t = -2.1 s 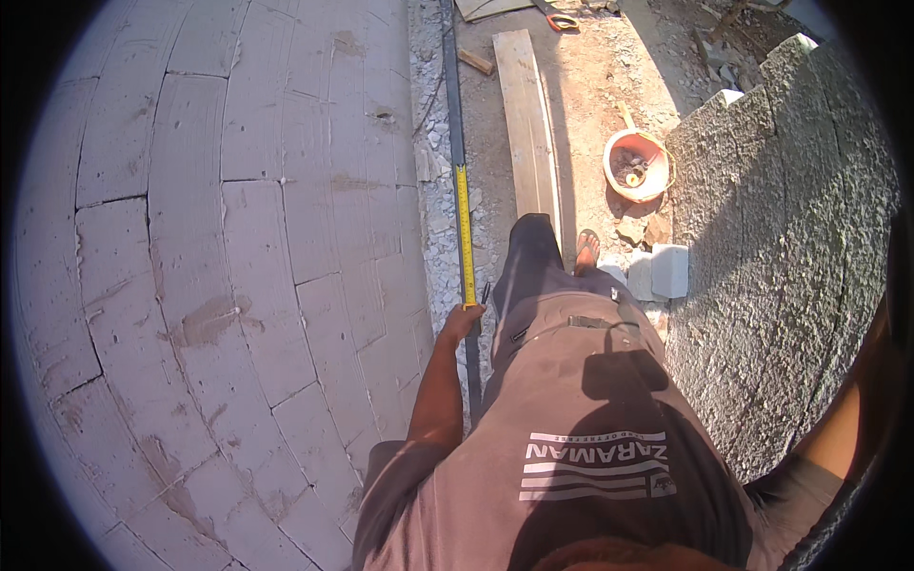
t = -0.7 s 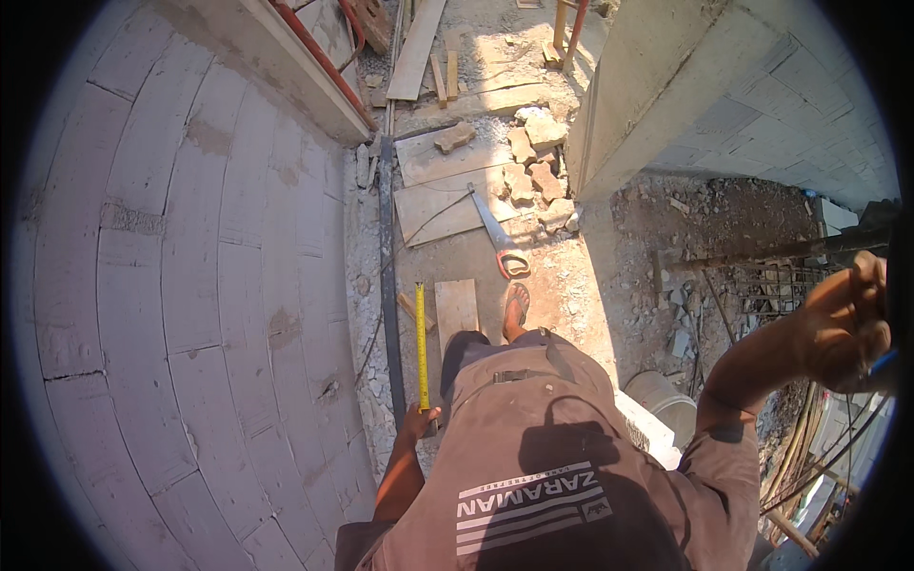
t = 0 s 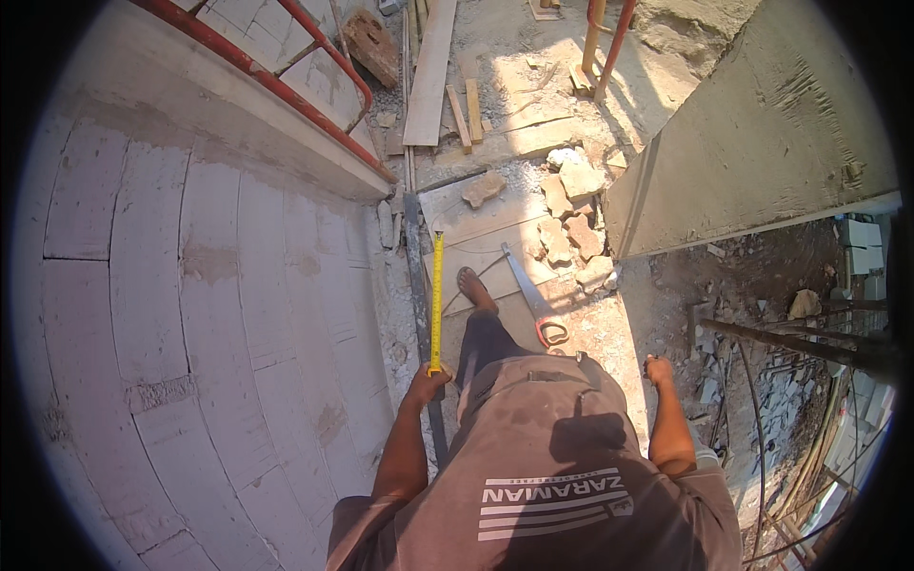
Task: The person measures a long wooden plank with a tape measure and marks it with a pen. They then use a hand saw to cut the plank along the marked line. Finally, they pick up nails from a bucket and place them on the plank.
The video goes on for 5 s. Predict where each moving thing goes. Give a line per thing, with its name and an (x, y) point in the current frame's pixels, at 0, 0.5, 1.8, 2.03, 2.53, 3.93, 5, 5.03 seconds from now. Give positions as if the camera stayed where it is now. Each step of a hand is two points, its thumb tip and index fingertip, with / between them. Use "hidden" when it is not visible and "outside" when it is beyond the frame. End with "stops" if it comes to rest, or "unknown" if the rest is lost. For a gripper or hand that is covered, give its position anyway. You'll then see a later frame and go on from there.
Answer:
yellow tape measure: (436, 374) (366, 305) (430, 237) (424, 235) (378, 211) (461, 204) (505, 292) (505, 293)
blue pen: hidden hidden hidden (462, 142) hidden (527, 420) (476, 409) (475, 409)
long whitish wooden plank: (431, 69) (431, 69) (429, 122) (438, 92) (495, 87) (521, 270) (499, 306) (499, 306)
left hand: (452, 374)/(442, 368) (379, 300)/(374, 301) (444, 228)/(432, 243) (437, 228)/(425, 239) (387, 214)/(386, 211) (460, 214)/(463, 213) (510, 305)/(512, 299) (511, 306)/(513, 300)
right hand: (646, 355)/(644, 359) (568, 236)/(576, 240) (432, 151)/(441, 156) (447, 127)/(449, 132) (544, 136)/(551, 140) (534, 410)/(531, 415) (493, 428)/(500, 423) (490, 432)/(497, 425)

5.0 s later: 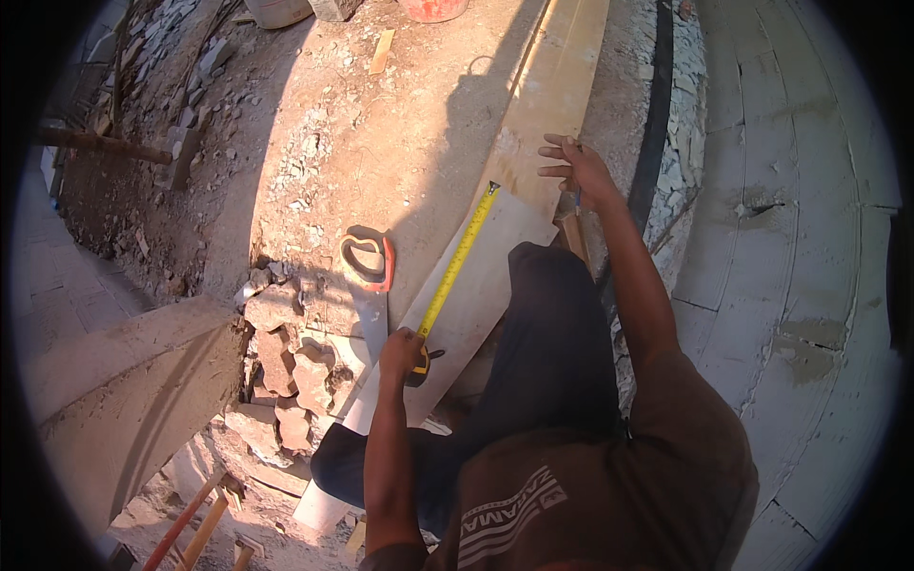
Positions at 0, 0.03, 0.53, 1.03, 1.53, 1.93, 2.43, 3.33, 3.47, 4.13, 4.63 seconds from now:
yellow tape measure: (417, 363) (419, 359) (410, 349) (413, 345) (423, 341) (424, 343) (425, 342) (423, 343) (423, 344) (422, 343) (446, 367)
blue pen: (577, 193) (579, 194) (573, 188) (551, 188) (503, 184) (503, 177) (508, 186) (486, 182) (485, 183) (486, 183) (585, 190)
left hand: (419, 338)/(413, 343) (419, 332)/(413, 337) (411, 325)/(408, 332) (417, 319)/(412, 325) (418, 317)/(419, 318) (419, 318)/(419, 318) (419, 316)/(418, 316) (418, 318)/(418, 317) (419, 318)/(417, 317) (419, 318)/(417, 319) (452, 341)/(447, 344)
right hand: (565, 138)/(546, 140) (575, 136)/(553, 139) (607, 176)/(574, 184) (546, 177)/(535, 179) (490, 196)/(489, 193) (490, 175)/(483, 165) (498, 182)/(492, 173) (483, 202)/(482, 193) (483, 202)/(482, 194) (483, 202)/(482, 195) (560, 193)/(558, 189)

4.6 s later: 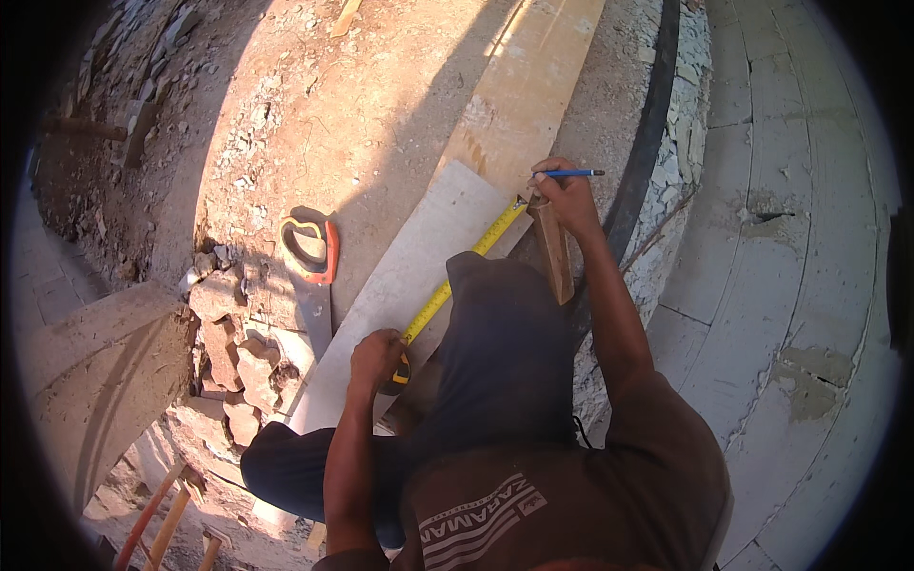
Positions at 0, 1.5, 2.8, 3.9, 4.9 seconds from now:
yellow tape measure: (397, 371) (411, 389) (402, 391) (555, 233) (594, 212)
blue pen: (568, 174) (514, 217) (509, 223) (571, 246) (509, 197)
long whitish wooden plank: (374, 317) (374, 317) (374, 317) (374, 317) (351, 318)
hand saw with orange handle: (313, 297) (313, 297) (313, 297) (313, 297) (206, 217)
left hand: (404, 342)/(399, 345) (415, 364)/(405, 366) (413, 367)/(403, 368) (417, 241)/(390, 219) (248, 210)/(232, 182)
right hand: (539, 176)/(536, 171) (506, 237)/(510, 231) (505, 241)/(508, 236) (547, 247)/(555, 216) (493, 201)/(501, 190)

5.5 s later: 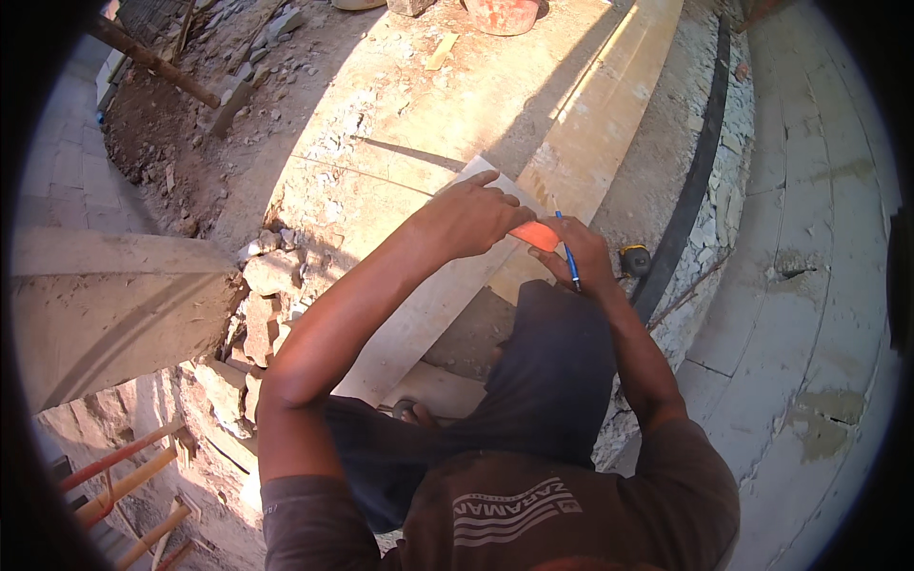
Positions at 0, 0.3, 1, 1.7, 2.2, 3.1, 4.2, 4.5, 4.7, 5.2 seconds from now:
blue pen: (570, 261) (598, 288) (589, 309) (589, 312) (588, 313) (499, 199) (554, 244) (588, 244) (646, 244) (692, 281)
hand saw with orange handle: (478, 213) (482, 230) (483, 239) (484, 239) (484, 244) (479, 229) hidden hidden (486, 235) (493, 237)
left hand: (500, 225)/(528, 212) (454, 211)/(444, 177) (476, 253)/(447, 216) (475, 253)/(449, 214) unknown
right hand: (540, 254)/(540, 223) (575, 275)/(567, 268) (571, 296)/(564, 291) (570, 298)/(562, 294) (570, 299)/(561, 293) (491, 197)/(488, 189) (548, 249)/(547, 243) (583, 248)/(580, 242) (645, 241)/(637, 232) unknown

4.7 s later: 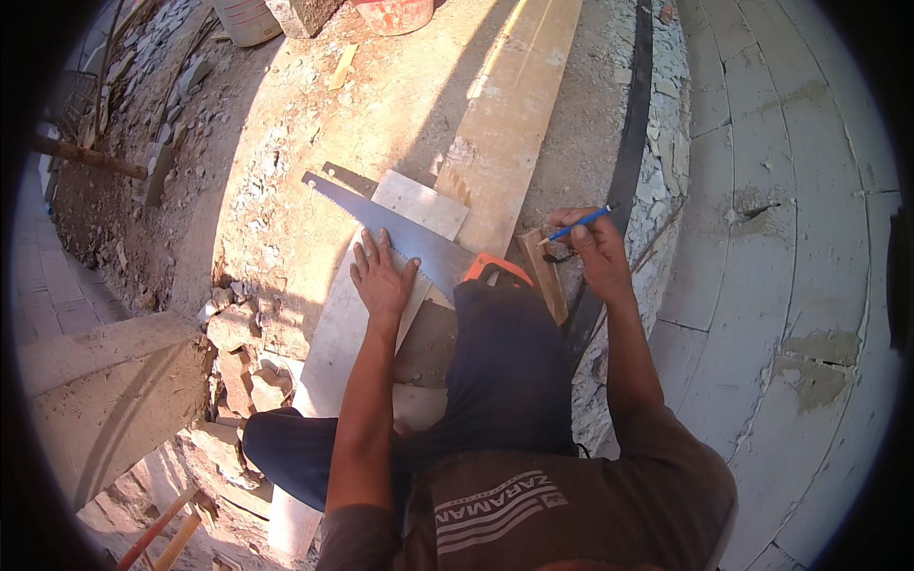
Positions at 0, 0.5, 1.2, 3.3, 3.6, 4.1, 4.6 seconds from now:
blue pen: (577, 224) (621, 270) (780, 564) hidden hidden hidden hidden
long whitish wooden plank: (340, 343) (340, 343) (340, 343) (318, 376) (238, 387) (213, 374) (325, 345)
hand saw with orange handle: (418, 246) (426, 245) (427, 243) (467, 187) (527, 96) (388, 89) (521, 172)
left hand: (417, 262)/(381, 230) (416, 258)/(380, 228) (417, 255)/(382, 225) (344, 246)/(338, 251) (224, 253)/(221, 269) (166, 296)/(170, 310) (333, 249)/(323, 260)

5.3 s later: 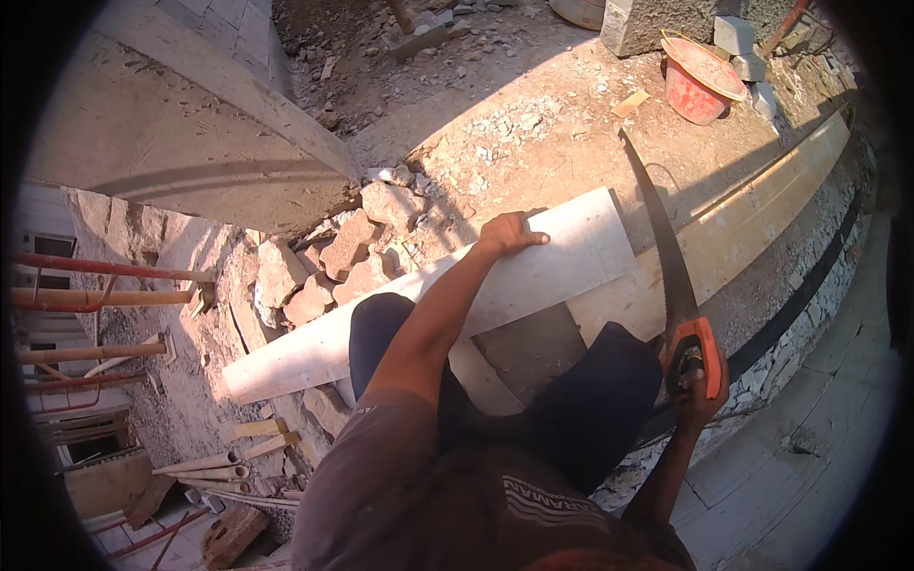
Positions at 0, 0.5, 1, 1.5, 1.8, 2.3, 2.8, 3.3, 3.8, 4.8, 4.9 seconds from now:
long whitish wooden plank: (421, 297) (406, 299) (461, 302) (478, 304) (479, 304) (482, 297) (482, 296) (475, 293) (476, 289) stops
hand saw with orange handle: (676, 283) (701, 239) (622, 309) (612, 308) (606, 306) (607, 319) (616, 335) (602, 300) (601, 281) (601, 257) (610, 299)
left hand: (547, 241)/(527, 222) (539, 226)/(517, 205) (561, 247)/(558, 233) (573, 233)/(555, 241) (573, 234)/(553, 244) (571, 233)/(553, 243) (570, 231)/(552, 240) (566, 283)/(547, 242) (563, 281)/(541, 246) (563, 281)/(540, 240) (561, 279)/(537, 238)
right hand: (699, 371)/(715, 347) (729, 353)/(747, 323) (639, 395)/(658, 370) (626, 394)/(643, 371) (623, 395)/(638, 371) (617, 410)/(634, 384) (620, 420)/(638, 395) (609, 392)/(625, 365) (606, 372)/(625, 343) (606, 351)/(622, 317) (613, 393)/(631, 360)

